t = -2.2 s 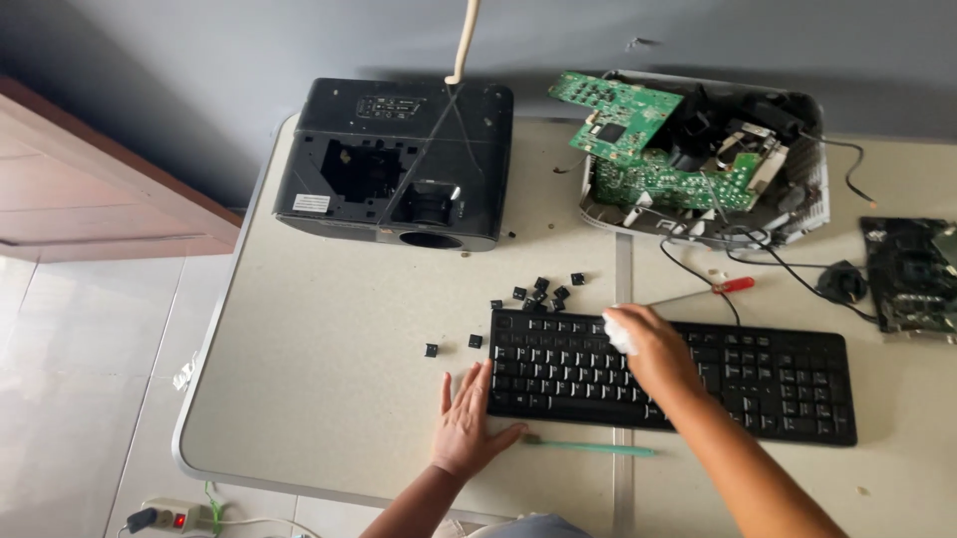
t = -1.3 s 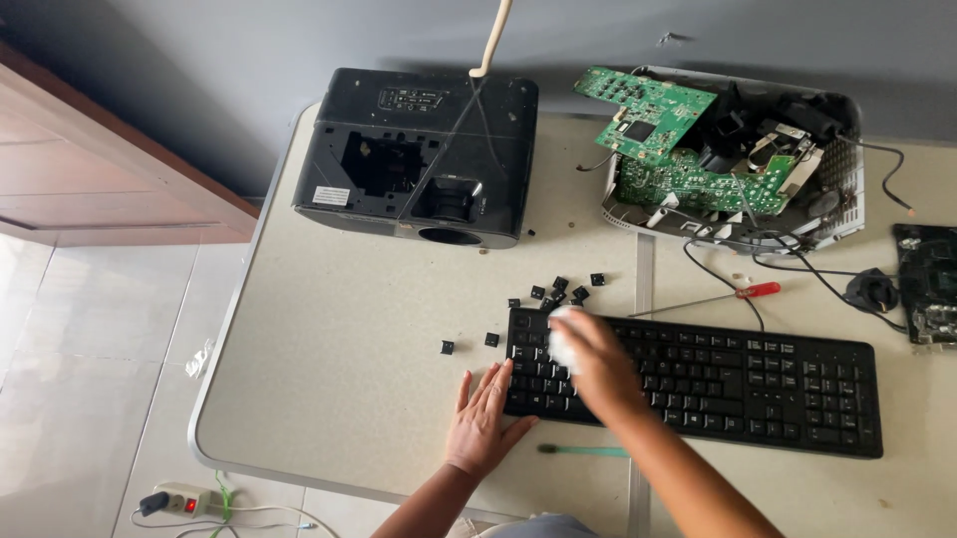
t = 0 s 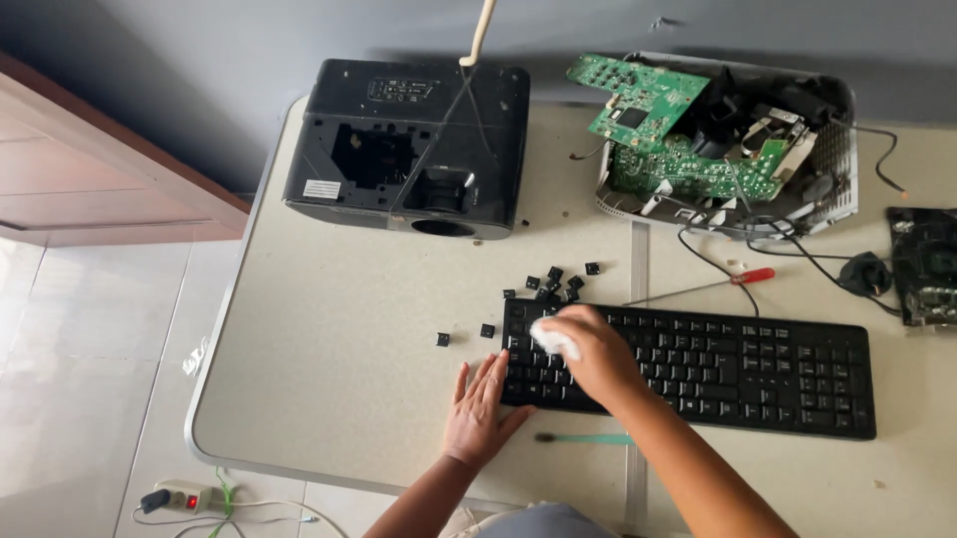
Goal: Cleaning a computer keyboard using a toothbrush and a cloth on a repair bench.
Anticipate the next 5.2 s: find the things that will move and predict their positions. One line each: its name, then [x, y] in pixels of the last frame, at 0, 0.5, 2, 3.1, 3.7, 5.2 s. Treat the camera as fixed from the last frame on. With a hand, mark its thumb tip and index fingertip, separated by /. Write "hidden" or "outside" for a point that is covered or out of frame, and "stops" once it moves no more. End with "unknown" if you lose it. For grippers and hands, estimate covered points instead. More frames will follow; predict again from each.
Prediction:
white cloth: [552, 338] [514, 320] [668, 325] [678, 326] [653, 322] [515, 321]
right hand: [569, 350]/[545, 325] [524, 328]/[503, 313] [693, 343]/[662, 316] [703, 345]/[675, 313] [667, 345]/[648, 318] [522, 329]/[514, 319]

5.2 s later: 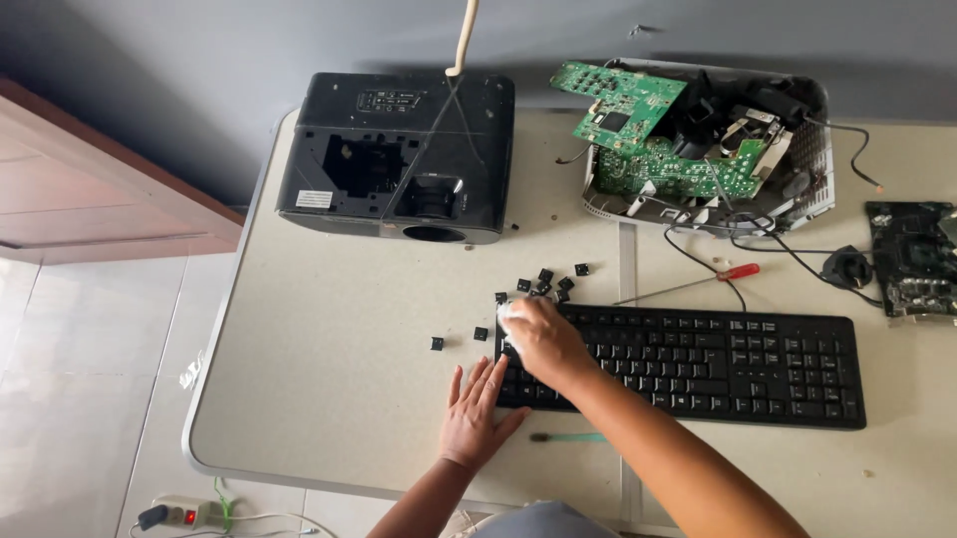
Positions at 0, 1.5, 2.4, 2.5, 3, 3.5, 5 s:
teal toothbrush: [580, 436] [565, 341] [555, 320] [552, 327] [553, 337] [551, 319] [570, 309]
right hand: [515, 330]/[507, 321] [595, 358]/[586, 343] [587, 339]/[569, 322] [580, 341]/[563, 328] [585, 351]/[568, 337] [584, 339]/[568, 319] [596, 338]/[583, 312]

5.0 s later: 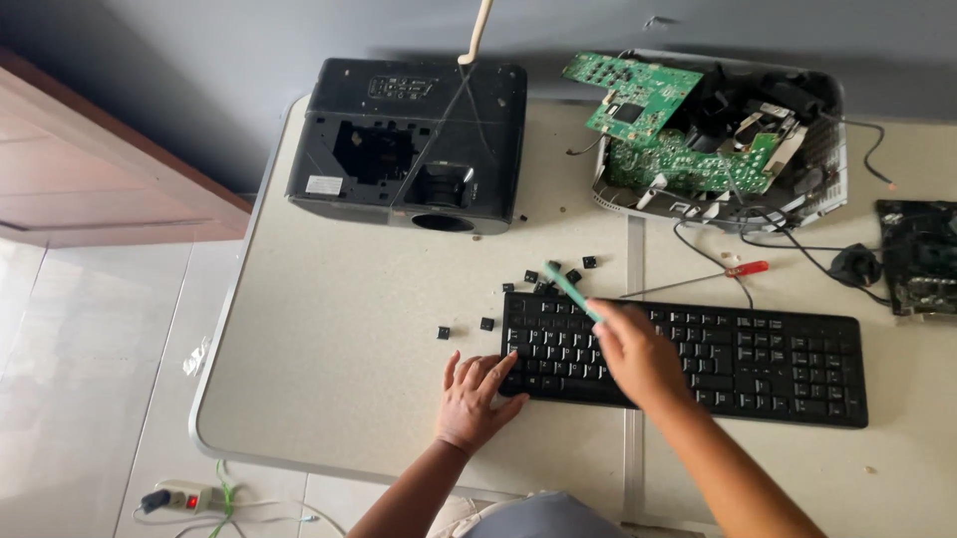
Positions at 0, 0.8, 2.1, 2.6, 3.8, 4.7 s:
teal toothbrush: [579, 299] [576, 332] [587, 311] [585, 324] [581, 337] [573, 355]
right hand: [604, 328]/[592, 302] [608, 348]/[590, 330] [624, 319]/[602, 310] [624, 338]/[599, 327] [618, 351]/[596, 338] [606, 391]/[590, 360]

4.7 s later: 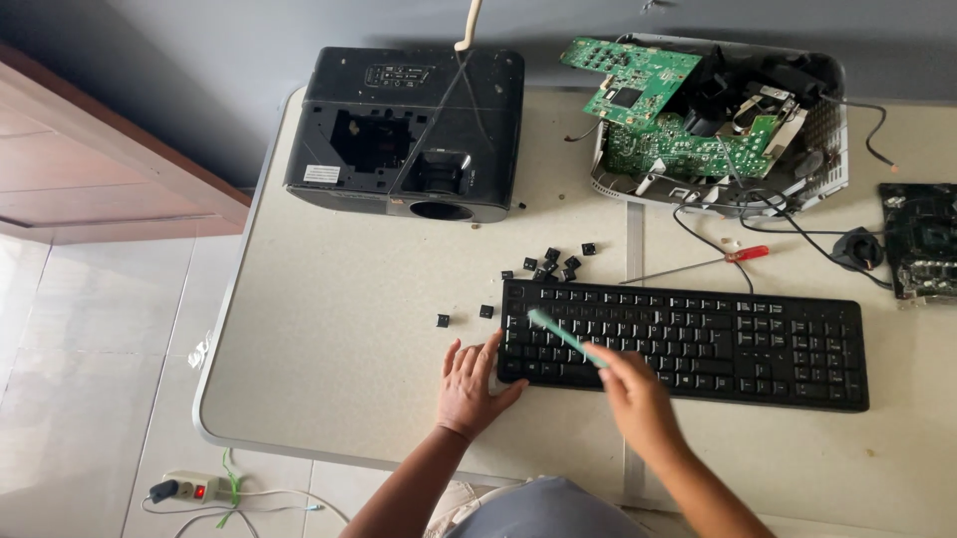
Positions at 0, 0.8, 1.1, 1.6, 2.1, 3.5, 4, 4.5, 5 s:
teal toothbrush: [573, 341] [535, 394] [538, 399] [576, 321] [567, 303] [567, 312] [584, 307] [588, 308] [597, 317]
left hand: [524, 380]/[497, 331] [519, 383]/[495, 332] [524, 381]/[495, 332] [523, 385]/[501, 332] [523, 384]/[501, 333] [526, 387]/[520, 343] stops
right hand: [606, 377]/[590, 345] [570, 417]/[545, 392] [580, 424]/[552, 401] [607, 338]/[589, 320] [598, 315]/[584, 306] [606, 324]/[584, 317] [627, 318]/[598, 310] [632, 323]/[605, 312] [637, 331]/[614, 320]

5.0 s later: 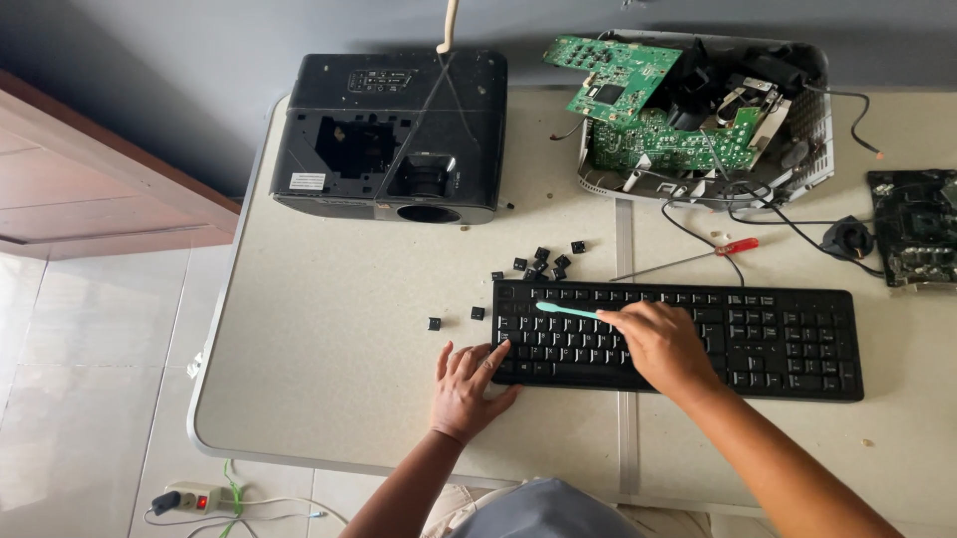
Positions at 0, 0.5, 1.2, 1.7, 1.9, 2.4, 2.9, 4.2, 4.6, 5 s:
teal toothbrush: [585, 314] [568, 310] [593, 309] [583, 310] [584, 301] [592, 314] [598, 313] [614, 306] [611, 301] [620, 307]
right hand: [625, 326]/[602, 316] [605, 320]/[581, 313] [627, 322]/[608, 312] [623, 322]/[599, 315] [628, 318]/[602, 308] [633, 321]/[608, 318] [634, 323]/[614, 316] [654, 319]/[631, 309] [659, 310]/[628, 299] [660, 315]/[636, 308]

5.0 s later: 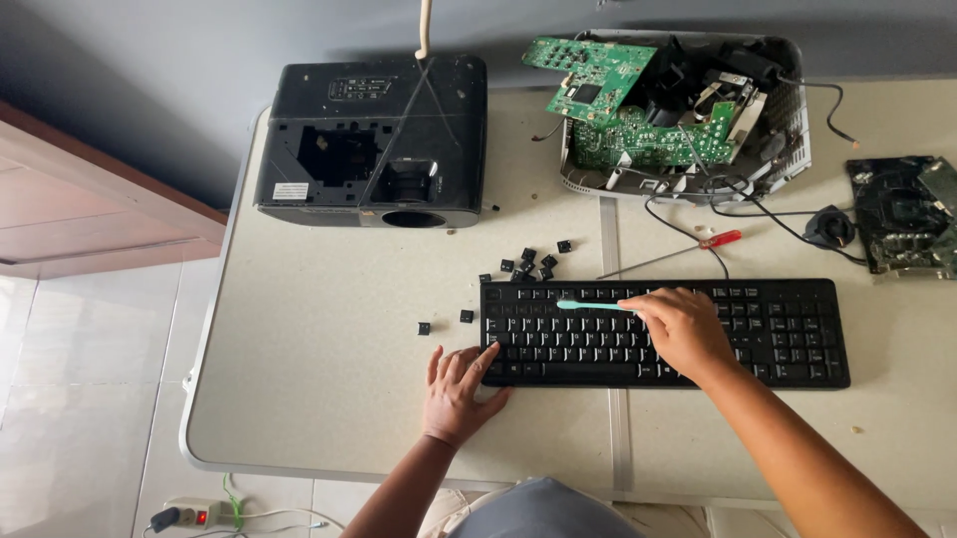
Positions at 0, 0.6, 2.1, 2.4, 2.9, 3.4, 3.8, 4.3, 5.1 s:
teal toothbrush: [606, 305] [674, 299] [632, 312] [622, 313] [602, 304] [587, 313] [594, 314] [580, 318] [580, 298]
left hand: [508, 385]/[494, 345] [508, 385]/[483, 340] stops
right hand: [645, 311]/[622, 305] [726, 313]/[698, 300] [672, 319]/[649, 308] [657, 322]/[637, 311] [642, 311]/[617, 302] [623, 324]/[604, 312] [631, 339]/[614, 321] [619, 338]/[595, 326] [620, 317]/[596, 303]

